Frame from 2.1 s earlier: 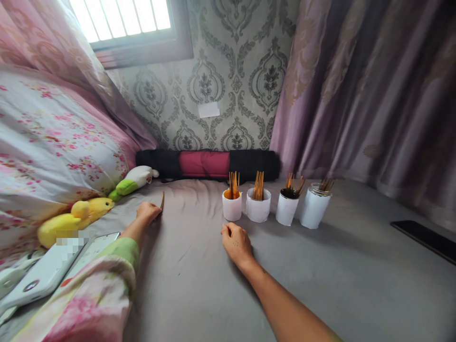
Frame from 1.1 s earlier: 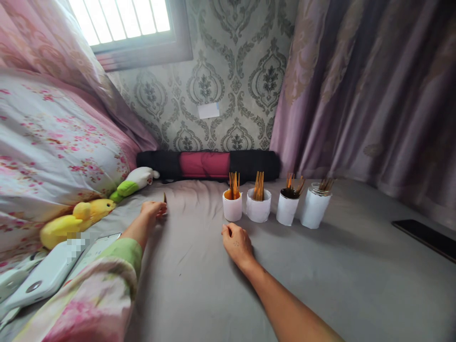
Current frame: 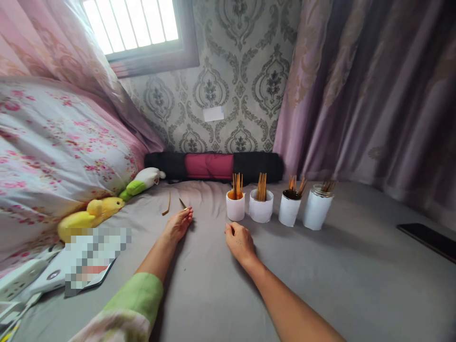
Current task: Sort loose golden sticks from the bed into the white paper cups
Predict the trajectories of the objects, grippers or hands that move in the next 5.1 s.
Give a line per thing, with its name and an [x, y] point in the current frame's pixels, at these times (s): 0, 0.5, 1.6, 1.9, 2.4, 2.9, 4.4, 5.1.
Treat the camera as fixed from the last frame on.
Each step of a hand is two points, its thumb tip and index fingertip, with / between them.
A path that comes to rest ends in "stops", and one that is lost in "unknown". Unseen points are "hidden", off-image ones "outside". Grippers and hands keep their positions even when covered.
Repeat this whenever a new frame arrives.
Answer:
golden stick-like utensil: [183, 205] [195, 210] [208, 215] [208, 212] [213, 206] [221, 206] [231, 221] [232, 220]
left hand: [190, 211]/[191, 208] [204, 218]/[204, 214] [221, 234]/[222, 228] [219, 235]/[222, 228] [217, 237]/[221, 229] [217, 238]/[224, 233] [216, 242]/[222, 239] [216, 243]/[223, 240]
right hand: [229, 225]/[226, 233] [229, 225]/[226, 233] [229, 222]/[225, 230] [229, 221]/[225, 229] [229, 220]/[224, 227] stops

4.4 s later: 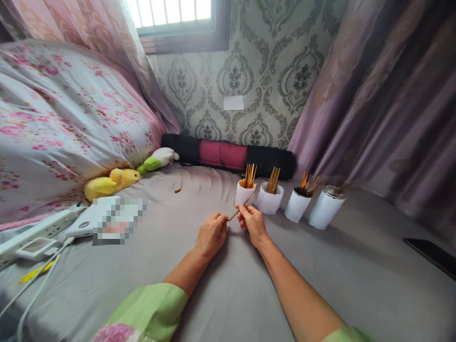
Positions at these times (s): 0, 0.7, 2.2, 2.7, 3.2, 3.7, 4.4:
right hand: [241, 204]/[237, 208] [237, 207]/[236, 209] [244, 204]/[241, 211] [246, 204]/[242, 211] [259, 200]/[252, 205] [269, 197]/[262, 201] [271, 195]/[268, 200]

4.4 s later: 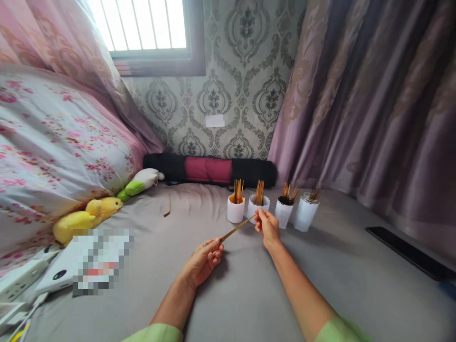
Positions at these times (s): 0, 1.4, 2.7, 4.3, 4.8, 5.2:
golden stick-like utensil: [238, 227] [254, 182] [237, 189] hidden hidden hidden
left hand: [219, 240]/[221, 240] [240, 253]/[243, 253] [238, 250]/[243, 251] stops
right hand: [259, 209]/[257, 212] [266, 161]/[263, 166] [234, 175]/[232, 180] unknown

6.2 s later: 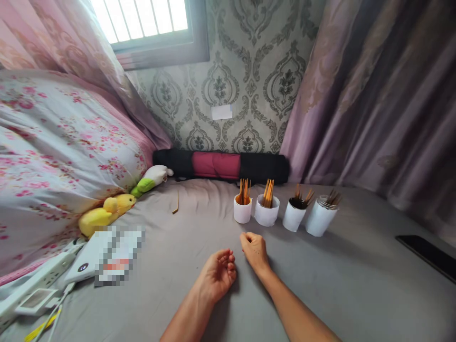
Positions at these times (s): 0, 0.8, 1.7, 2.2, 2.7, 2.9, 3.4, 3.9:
left hand: [231, 251]/[230, 253] [222, 235]/[221, 229] [181, 205]/[179, 203] unknown

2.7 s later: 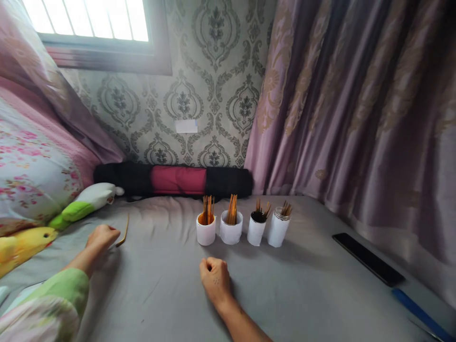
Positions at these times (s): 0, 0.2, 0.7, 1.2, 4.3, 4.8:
golden stick-like utensil: [126, 232] [126, 232] [126, 232] [126, 232] hidden [135, 226]

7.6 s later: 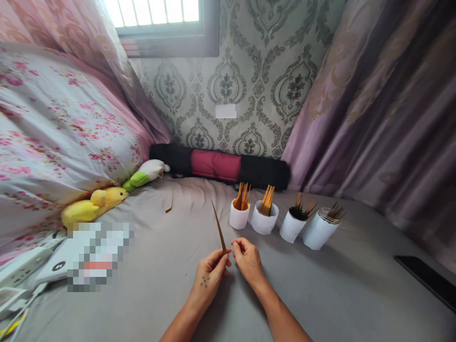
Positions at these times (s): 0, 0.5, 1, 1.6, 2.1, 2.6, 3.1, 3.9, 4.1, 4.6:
golden stick-like utensil: [219, 229] [224, 228] [231, 231] [236, 233] [238, 235] [241, 235] [243, 247] [244, 244] [246, 241] [262, 212]
left hand: [229, 257]/[232, 251] [229, 263]/[234, 255] [231, 267]/[239, 261] [231, 270]/[237, 276] [236, 269]/[237, 266] [227, 260]/[232, 260] [227, 261]/[230, 261] [225, 260]/[226, 264] [221, 256]/[225, 260] [216, 255]/[220, 255]
right hand: [236, 243]/[232, 245] [236, 245]/[231, 246] [236, 238]/[231, 245] [234, 240]/[231, 247] [234, 239]/[231, 246] [236, 240]/[232, 246] [264, 224]/[258, 227] [270, 219]/[267, 224] [272, 212]/[269, 218] [288, 187]/[288, 194]

